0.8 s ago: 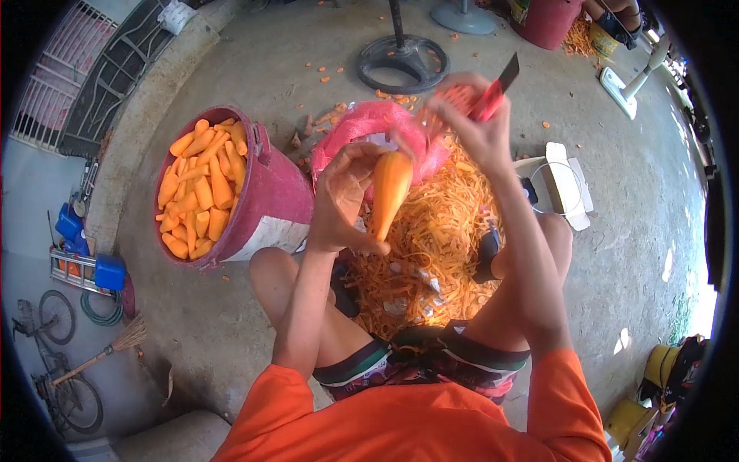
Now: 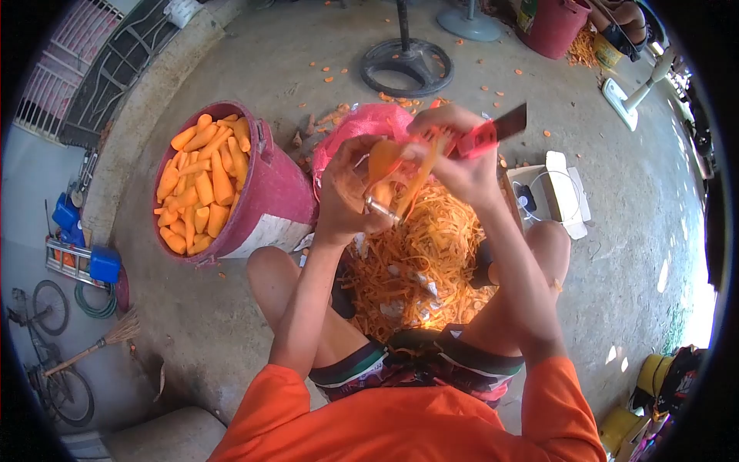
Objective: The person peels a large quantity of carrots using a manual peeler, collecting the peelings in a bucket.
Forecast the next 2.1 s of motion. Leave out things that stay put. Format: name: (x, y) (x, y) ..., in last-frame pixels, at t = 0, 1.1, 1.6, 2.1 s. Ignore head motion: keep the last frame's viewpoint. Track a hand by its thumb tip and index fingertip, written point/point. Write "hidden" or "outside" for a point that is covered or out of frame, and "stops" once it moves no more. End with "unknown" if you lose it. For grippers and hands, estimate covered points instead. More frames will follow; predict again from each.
orange carrot: (382, 171) (370, 156) (378, 186) (378, 170)
red Y-shaped peeler: (410, 176) (449, 109) (430, 127) (418, 149)
red-handled knife: (491, 132) (512, 89) (490, 89) (499, 113)
left hand: (395, 222)/(376, 136) (331, 181)/(371, 128) (389, 205)/(381, 166) (375, 182)/(372, 151)
right hand: (408, 137)/(416, 130) (453, 87)/(457, 86) (427, 105)/(434, 99) (420, 117)/(432, 108)

